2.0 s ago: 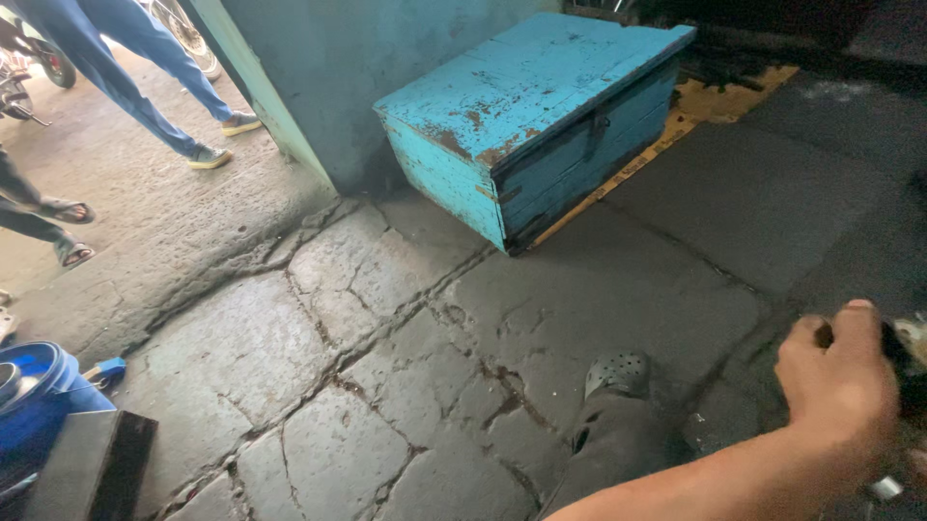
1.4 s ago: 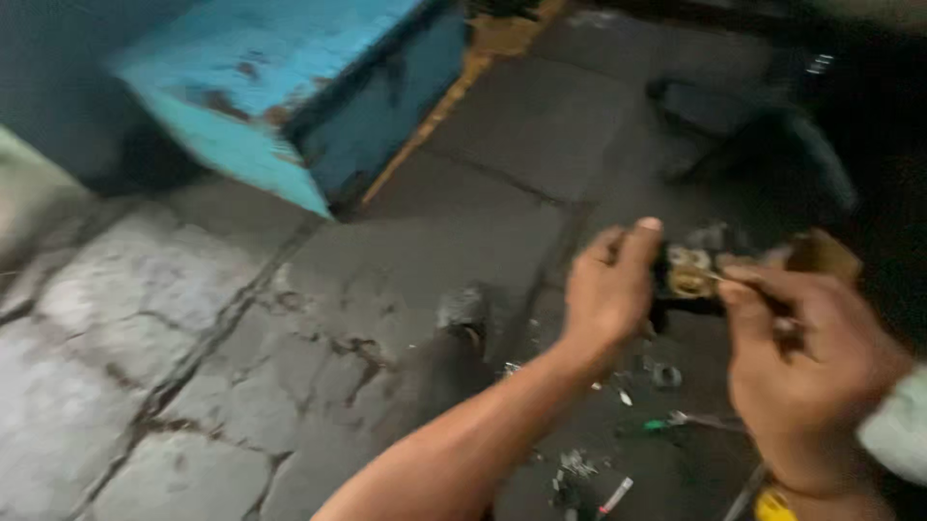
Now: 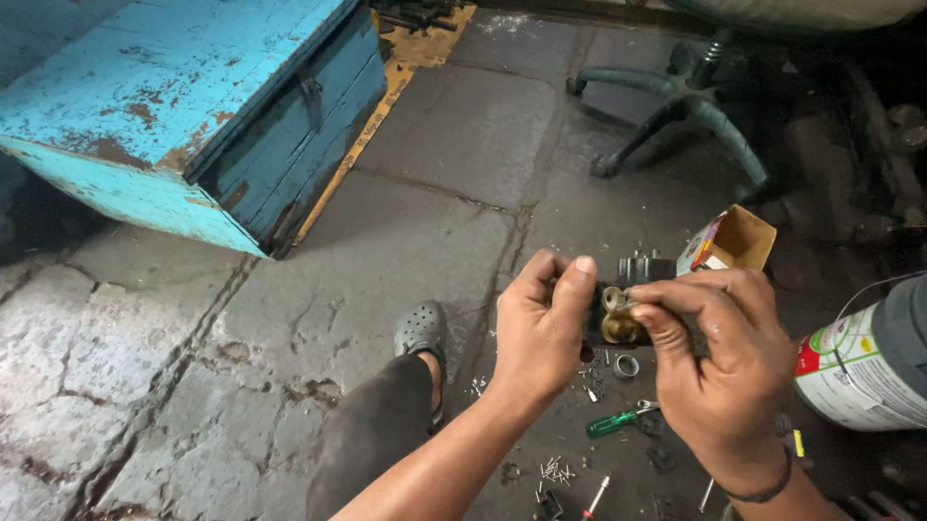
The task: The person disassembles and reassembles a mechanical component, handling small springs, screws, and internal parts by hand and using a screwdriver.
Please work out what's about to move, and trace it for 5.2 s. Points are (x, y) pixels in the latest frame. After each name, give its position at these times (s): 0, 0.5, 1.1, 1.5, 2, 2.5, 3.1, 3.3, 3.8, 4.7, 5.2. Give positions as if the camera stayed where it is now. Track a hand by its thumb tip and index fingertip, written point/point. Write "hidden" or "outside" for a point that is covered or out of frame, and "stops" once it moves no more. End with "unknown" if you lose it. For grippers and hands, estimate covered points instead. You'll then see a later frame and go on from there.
black pump housing with tan valve inserts: (626, 310) (605, 258) (570, 269) (598, 384) (637, 438) (630, 438) (629, 432) (622, 432) (616, 434) (615, 428) (617, 418)
small metal spring: (630, 304) (617, 331) (679, 347) (717, 308) (633, 336) (617, 345) (616, 337) (613, 334) (615, 334) (610, 340) (602, 335)
left hand: (582, 263)/(580, 296) (543, 232)/(556, 259) (508, 227)/(535, 248) (570, 313)/(569, 310) (637, 347)/(619, 355) (620, 355)/(614, 363) (613, 342)/(619, 359) (614, 339)/(621, 360) (609, 344)/(607, 349) (602, 339)/(602, 354) (594, 334)/(597, 346)
right hand: (632, 300)/(645, 288) (630, 328)/(633, 319) (696, 334)/(689, 330) (732, 301)/(740, 291) (647, 325)/(646, 309) (634, 343)/(625, 309) (629, 351)/(613, 328) (622, 352)/(613, 325) (628, 349)/(623, 323) (625, 350)/(626, 332) (630, 346)/(631, 327)

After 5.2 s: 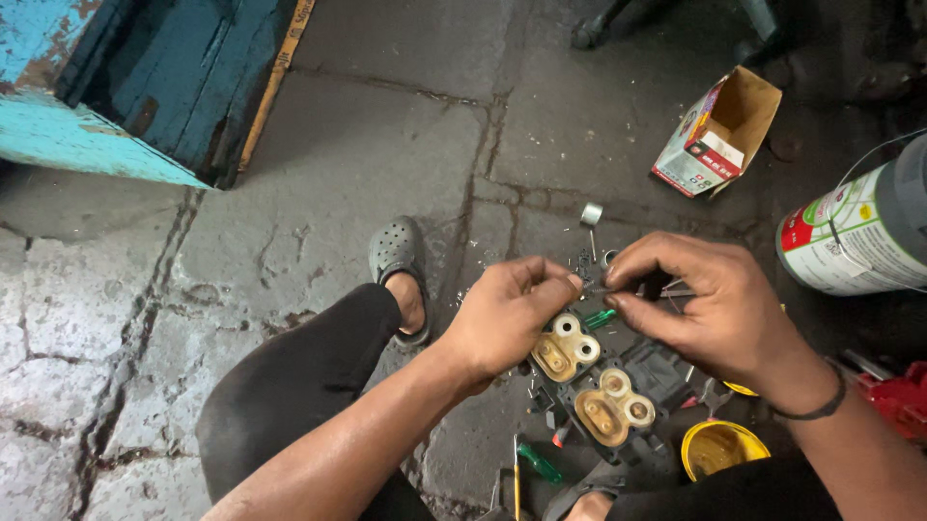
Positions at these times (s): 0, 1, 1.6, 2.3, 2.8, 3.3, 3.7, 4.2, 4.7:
black pump housing with tan valve inserts: (601, 379) (564, 346) (572, 337) (576, 345) (591, 368) (578, 333) (568, 331) (570, 325) (563, 330)
small metal spring: (585, 285) hidden hidden hidden (572, 268) hidden hidden hidden hidden
left hand: (575, 286)/(580, 296) (542, 265)/(524, 271) (532, 258)/(519, 267) (535, 265)/(527, 269) (568, 278)/(555, 280) (540, 252)/(524, 258) stops
right hand: (618, 303)/(619, 282) (572, 328)/(570, 302) (571, 331)/(574, 301) (616, 274)/(593, 265) (596, 276)/(583, 275) (607, 309)/(608, 286) (583, 330)/(585, 303) (590, 325)/(589, 297) (580, 327)/(590, 303)

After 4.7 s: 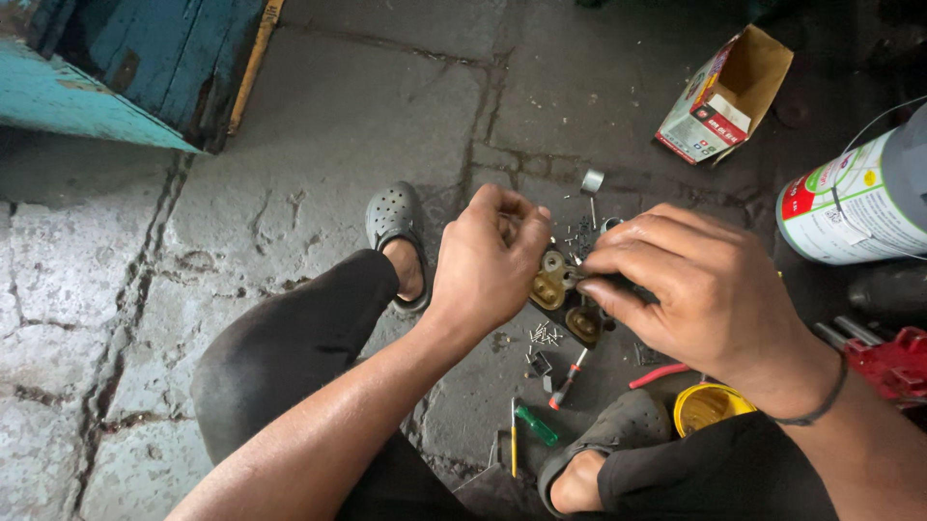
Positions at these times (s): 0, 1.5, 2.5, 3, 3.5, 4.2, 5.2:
black pump housing with tan valve inserts: (569, 297) (562, 294) (557, 290) (553, 286) (567, 287) (574, 264) (599, 247)
left hand: (543, 213)/(524, 221) (539, 210)/(519, 215) (527, 206)/(511, 212) (527, 204)/(510, 212) (529, 204)/(514, 212) (512, 189)/(516, 195) (542, 188)/(562, 241)
right hand: (588, 292)/(599, 266) (582, 294)/(578, 266) (595, 298)/(570, 275) (604, 298)/(572, 275) (646, 237)/(641, 209) (632, 269)/(605, 223) (656, 228)/(637, 196)

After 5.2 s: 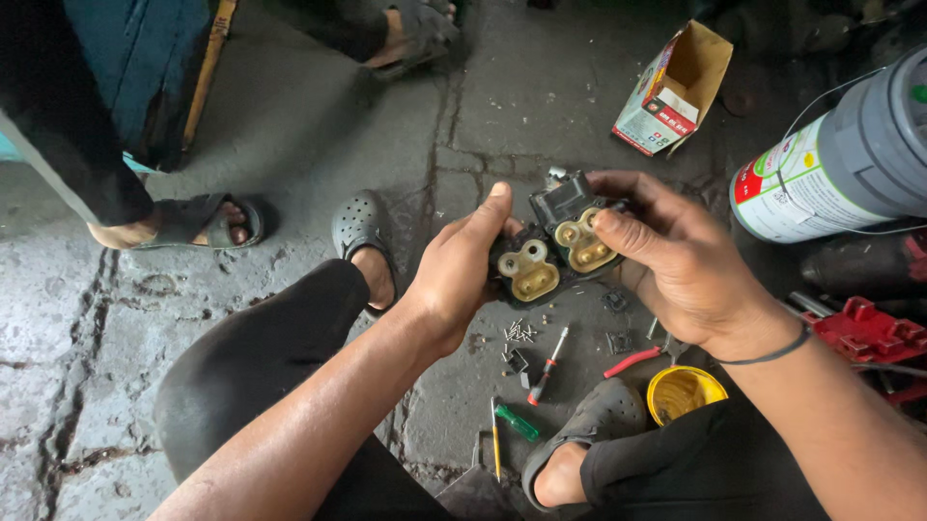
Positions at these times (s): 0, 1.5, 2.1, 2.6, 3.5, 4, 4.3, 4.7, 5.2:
black pump housing with tan valve inserts: (558, 242) (575, 216) (599, 201) (603, 211) (525, 185) (519, 209) (512, 232) (494, 229) (389, 323)
left hand: (497, 189)/(524, 239) (481, 207)/(537, 195) (519, 189)/(558, 190) (552, 212)/(569, 196) (505, 219)/(503, 194) (489, 248)/(493, 201) (482, 202)/(507, 201) (471, 177)/(507, 196) (411, 198)/(435, 212)
right hand: (608, 219)/(589, 190) (608, 206)/(615, 158) (661, 173)/(641, 144) (659, 189)/(642, 153) (579, 249)/(587, 237) (535, 309)/(544, 301) (519, 302)/(525, 289) (516, 297)/(520, 282) (525, 295)/(529, 288)

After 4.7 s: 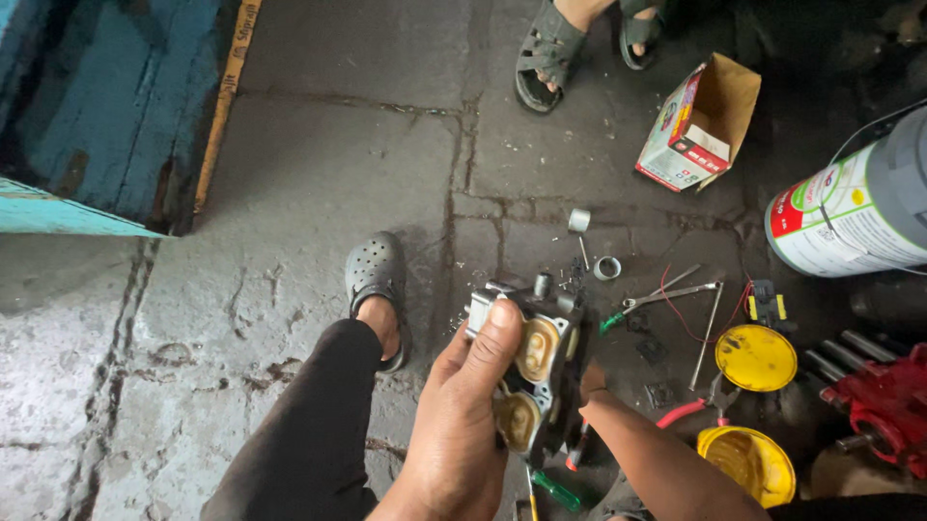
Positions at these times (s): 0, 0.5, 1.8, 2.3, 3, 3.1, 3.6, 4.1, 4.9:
black pump housing with tan valve inserts: (527, 365) (405, 425) (550, 455) (538, 451) (540, 411) (536, 410) (518, 397) stops
small silver screw: hidden (547, 356) (684, 309) (728, 454) (628, 487) (619, 477) (579, 428) hidden hidden
left hand: (500, 310)/(539, 317) (428, 283)/(454, 293) (558, 360)/(666, 437) (512, 324)/(662, 419) (509, 322)/(599, 356) (505, 324)/(599, 363) (492, 330)/(589, 345) (498, 326)/(573, 359) (501, 330)/(573, 386)
right hand: (539, 358)/(542, 341) (548, 358)/(552, 349) (697, 318)/(695, 299) (737, 490)/(770, 473) (624, 468)/(689, 460) (616, 476)/(672, 454) (593, 462)/(621, 435) (602, 455)/(611, 411) (651, 427)/(618, 399)

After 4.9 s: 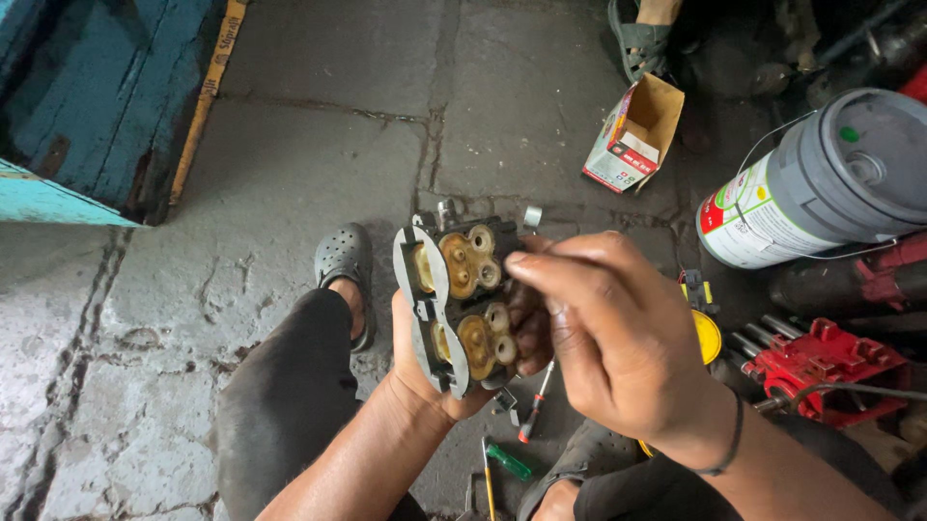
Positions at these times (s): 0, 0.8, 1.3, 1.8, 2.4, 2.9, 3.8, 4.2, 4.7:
black pump housing with tan valve inserts: (459, 301) (465, 300) (463, 302) (501, 261) (541, 256) (558, 264) (559, 255) (564, 260) (568, 252)
left hand: (448, 251)/(504, 289) (457, 256)/(514, 296) (452, 258)/(513, 278) (484, 219)/(530, 236) (499, 192)/(558, 216) (496, 203)/(528, 225) (552, 227)/(543, 226) (557, 240)/(537, 230) (567, 232)/(542, 221)
right hand: (551, 292)/(522, 260) (555, 310)/(515, 272) (568, 299)/(525, 264) (575, 279)/(553, 239) (640, 223)/(619, 193) (619, 244)/(597, 221) (617, 238)/(594, 216) (616, 248)/(600, 223) (601, 254)/(604, 221)

